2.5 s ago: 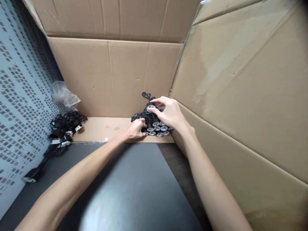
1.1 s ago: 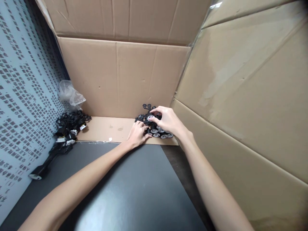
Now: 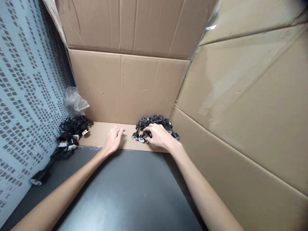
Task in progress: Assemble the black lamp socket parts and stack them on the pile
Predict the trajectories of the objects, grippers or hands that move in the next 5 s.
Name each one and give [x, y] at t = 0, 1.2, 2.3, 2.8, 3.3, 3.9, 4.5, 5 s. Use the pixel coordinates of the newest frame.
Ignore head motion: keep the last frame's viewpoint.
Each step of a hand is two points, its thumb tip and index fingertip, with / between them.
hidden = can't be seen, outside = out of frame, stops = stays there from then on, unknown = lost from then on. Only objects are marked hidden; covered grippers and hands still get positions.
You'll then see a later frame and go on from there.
black miniature lamp post with white base: hidden hidden hidden hidden hidden [67, 131] [68, 119] [119, 133]
left hand: [123, 129]/[126, 132] [106, 115]/[108, 116] [84, 111]/[89, 111] [81, 128]/[87, 124] unknown
right hand: [148, 137]/[143, 132] [145, 134]/[142, 132] [140, 132]/[140, 132] [119, 158]/[126, 159] [119, 160]/[125, 160] [117, 160]/[125, 160] [116, 156]/[126, 155] [118, 148]/[123, 142]

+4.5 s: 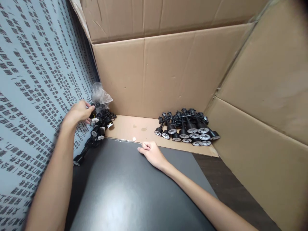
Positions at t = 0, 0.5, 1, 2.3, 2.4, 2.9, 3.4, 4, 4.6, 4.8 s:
black miniature lamp post with white base: [95, 112] [141, 127] [140, 131] [145, 135] [146, 135] [147, 135] [146, 134] [144, 133] stops
left hand: [102, 108]/[94, 109] [139, 124]/[138, 124] [137, 131]/[141, 131] [144, 141]/[146, 129] [144, 141]/[146, 129] [146, 144]/[147, 128] [147, 143]/[146, 127] [142, 140]/[143, 126] [141, 136]/[142, 127] [142, 136]/[143, 127]
right hand: [138, 149]/[149, 149] [141, 142]/[145, 136] [142, 144]/[148, 136] [152, 132]/[148, 148] [152, 132]/[147, 148] [150, 134]/[147, 147] [155, 135]/[152, 136] [147, 143]/[146, 144] [148, 138]/[146, 145] [147, 137]/[145, 142]

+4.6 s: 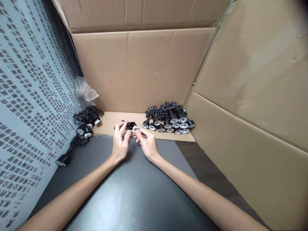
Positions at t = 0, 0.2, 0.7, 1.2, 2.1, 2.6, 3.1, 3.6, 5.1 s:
left hand: [129, 130]/[130, 121] [130, 130]/[130, 122] [131, 130]/[132, 123] [134, 135]/[134, 124] [136, 132]/[136, 125] [135, 131]/[134, 123] [133, 131]/[135, 123] stops
right hand: [135, 130]/[135, 137] [135, 130]/[134, 135] [140, 129]/[142, 128] [141, 129]/[140, 126] [140, 131]/[138, 128] [137, 130]/[138, 126] [136, 134]/[135, 125] [137, 133]/[135, 126] [137, 131]/[138, 134]

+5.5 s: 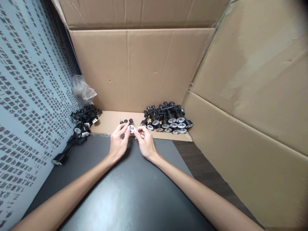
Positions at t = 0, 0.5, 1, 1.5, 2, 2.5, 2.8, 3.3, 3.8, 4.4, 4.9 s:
left hand: [130, 129]/[131, 123] [130, 129]/[131, 122] [130, 129]/[131, 122] [129, 130]/[130, 124] [129, 129]/[130, 124] [128, 128]/[129, 123] [130, 129]/[130, 125] [130, 131]/[132, 125] stops
right hand: [135, 130]/[135, 133] [135, 130]/[135, 133] [135, 130]/[136, 133] [134, 131]/[134, 133] [133, 131]/[133, 134] [132, 130]/[133, 127] [132, 130]/[129, 125] [133, 129]/[129, 127] stops

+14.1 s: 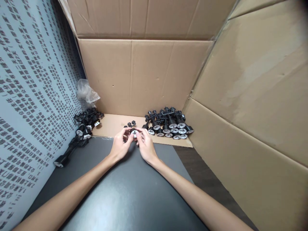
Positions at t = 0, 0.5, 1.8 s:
black miniature lamp post with white base: [134, 131] [133, 131] [186, 115]
right hand: [137, 132]/[134, 129] [137, 132]/[134, 130] [188, 117]/[186, 113]

